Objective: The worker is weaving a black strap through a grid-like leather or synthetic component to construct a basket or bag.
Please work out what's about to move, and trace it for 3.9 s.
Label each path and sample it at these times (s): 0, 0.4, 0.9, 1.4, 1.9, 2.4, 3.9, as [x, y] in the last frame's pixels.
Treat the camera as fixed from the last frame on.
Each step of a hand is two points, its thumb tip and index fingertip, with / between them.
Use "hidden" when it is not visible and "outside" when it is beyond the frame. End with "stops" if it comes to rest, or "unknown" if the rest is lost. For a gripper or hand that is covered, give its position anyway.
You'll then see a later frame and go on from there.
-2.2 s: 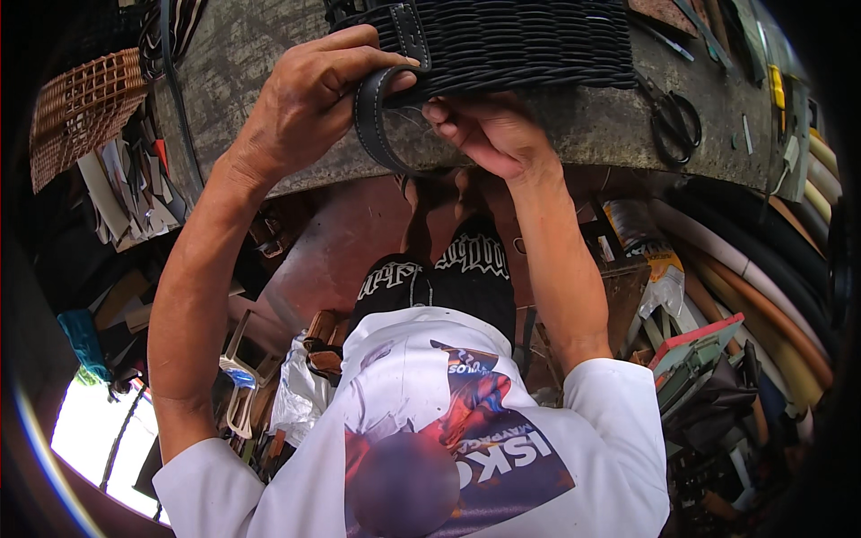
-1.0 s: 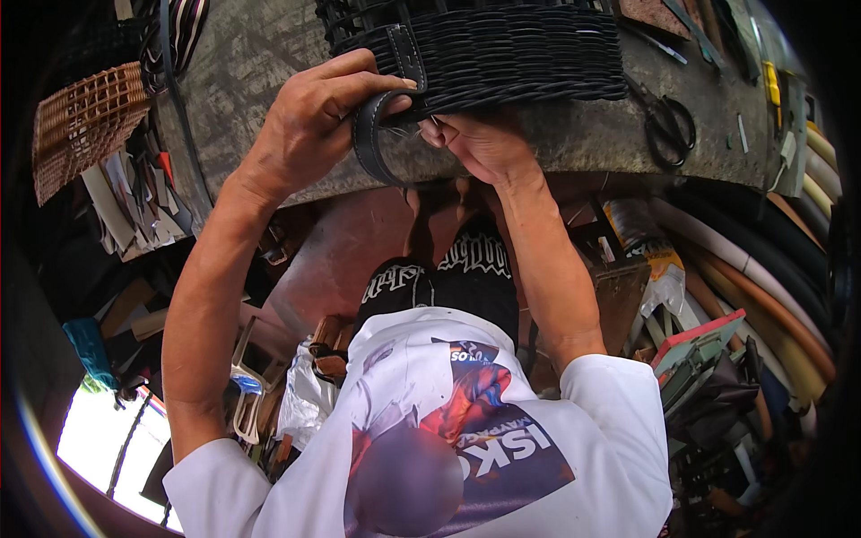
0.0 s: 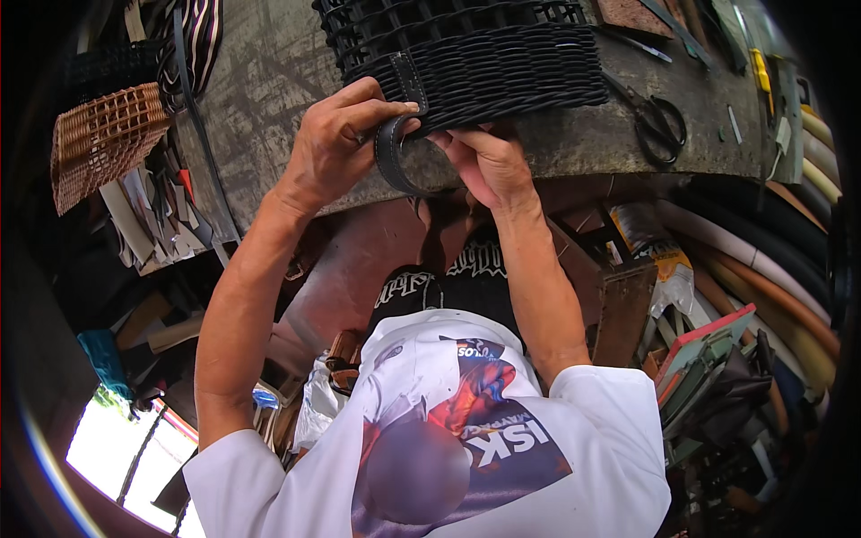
black woven basket: [457, 54] [463, 52] [458, 44] [455, 43] [462, 20] [447, 14] [472, 40]
black leather strap: [387, 141] [381, 138] [381, 137] [385, 135] [386, 137] [393, 153] [372, 126]
needle with white thread: [425, 141] [421, 144] [417, 147] [463, 219] [600, 188] [463, 161] [427, 117]
left hand: [415, 128]/[416, 104] [407, 125]/[415, 105] [407, 122]/[414, 104] [411, 118]/[416, 102] [413, 125]/[418, 103] [413, 141]/[427, 108] [407, 103]/[385, 117]
right hand: [450, 128]/[451, 96] [398, 145]/[430, 108] [422, 155]/[463, 128] [477, 224]/[485, 217] [644, 229]/[659, 205] [481, 178]/[479, 158] [445, 130]/[448, 119]

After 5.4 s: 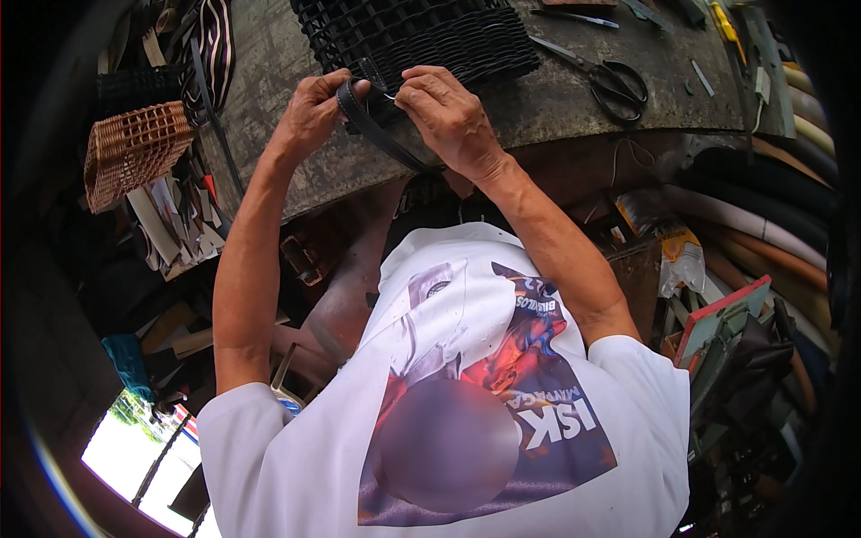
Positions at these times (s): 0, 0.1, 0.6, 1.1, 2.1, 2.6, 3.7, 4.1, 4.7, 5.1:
black woven basket: [417, 35] [416, 35] [417, 33] [405, 19] [385, 9] [384, 11] [391, 14] [389, 12] [391, 17] [409, 16]
black leather strap: [350, 105] [349, 104] [351, 105] [379, 124] [408, 120] [413, 127] [412, 125] [412, 116] [412, 114] [426, 109]
left hand: [369, 81]/[351, 108] [369, 82]/[351, 108] [371, 85]/[355, 110] [381, 118]/[387, 95] [390, 131]/[387, 97] [392, 138]/[388, 101] [394, 132]/[389, 99] [381, 133]/[386, 104] [399, 140]/[400, 135] [408, 139]/[410, 129]
right hand: [410, 104]/[405, 94] [411, 105]/[405, 94] [408, 106]/[399, 95] [422, 111]/[407, 94] [402, 87]/[390, 69] [386, 90]/[373, 79] [498, 105]/[494, 86] [415, 106]/[390, 88] [421, 102]/[397, 87] [440, 107]/[433, 108]

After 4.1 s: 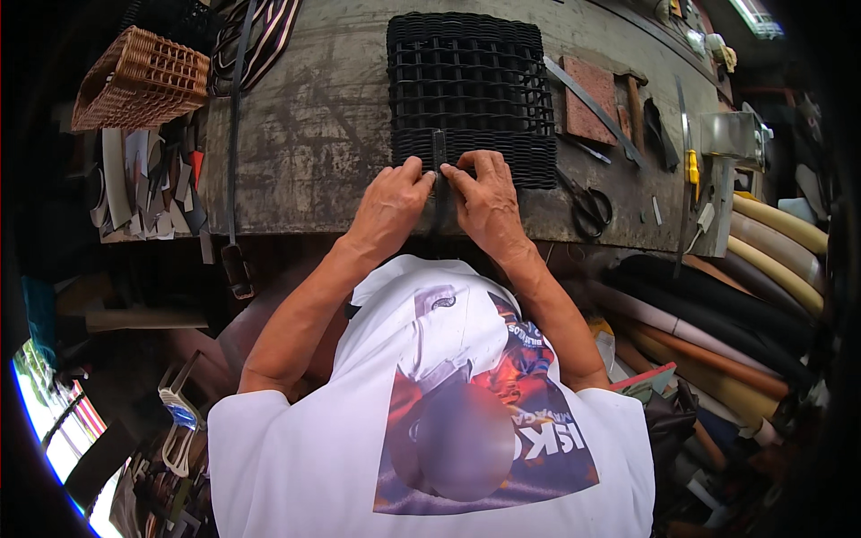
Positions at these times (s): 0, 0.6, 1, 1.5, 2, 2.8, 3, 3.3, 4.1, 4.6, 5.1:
needle with white thread: hidden hidden hidden hidden hidden [511, 229] [532, 238] [545, 219] [545, 232] [540, 262] [524, 261]
left hand: [420, 198]/[434, 174] [425, 206]/[427, 202] [428, 206]/[431, 198] [414, 190]/[425, 189] [425, 171]/[435, 171] [429, 171]/[440, 170] [427, 168]/[439, 165] [434, 164]/[441, 169] [458, 179]/[466, 168] [472, 147]/[473, 151] [479, 141]/[477, 149]
right hand: [460, 189]/[449, 166] [465, 186]/[454, 167] [464, 189]/[455, 186] [455, 194]/[446, 192] [456, 202]/[444, 201] [546, 250]/[524, 250] [595, 236]/[567, 227] [606, 246]/[573, 231] [616, 319]/[603, 305] [577, 341]/[577, 338] [552, 336]/[549, 327]

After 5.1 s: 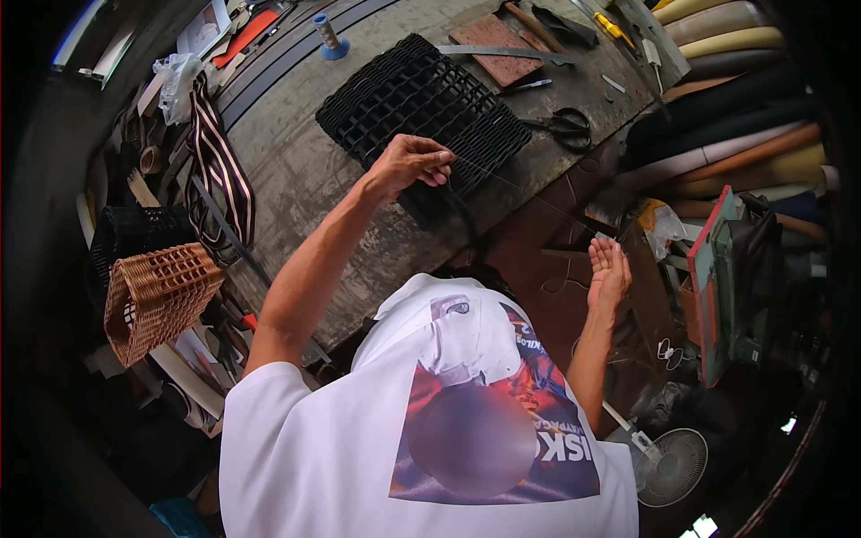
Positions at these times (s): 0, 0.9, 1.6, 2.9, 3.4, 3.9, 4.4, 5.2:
needle with white thread: [552, 207] [464, 189] [463, 198] [457, 190] stops
right hand: [616, 244]/[609, 240] [475, 198]/[478, 194] [473, 209]/[475, 202] [482, 196]/[469, 188] [479, 195]/[463, 189] [482, 188]/[467, 187] [487, 193]/[467, 188] [479, 185]/[465, 179]

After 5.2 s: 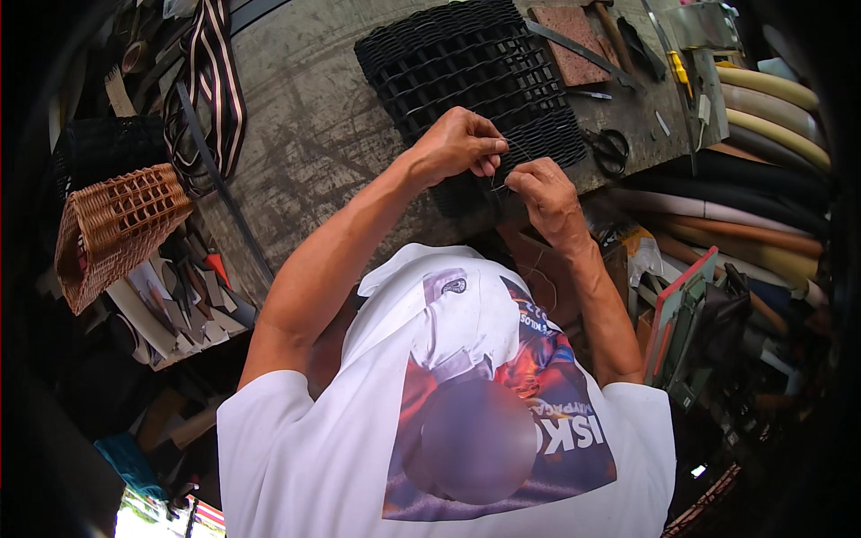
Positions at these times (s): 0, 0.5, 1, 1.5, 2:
needle with white thread: [499, 186] [495, 161] [500, 148] stops
right hand: [521, 190]/[512, 180] [506, 200]/[501, 192] [501, 178]/[485, 172] [502, 179]/[479, 162] [487, 167]/[476, 152]

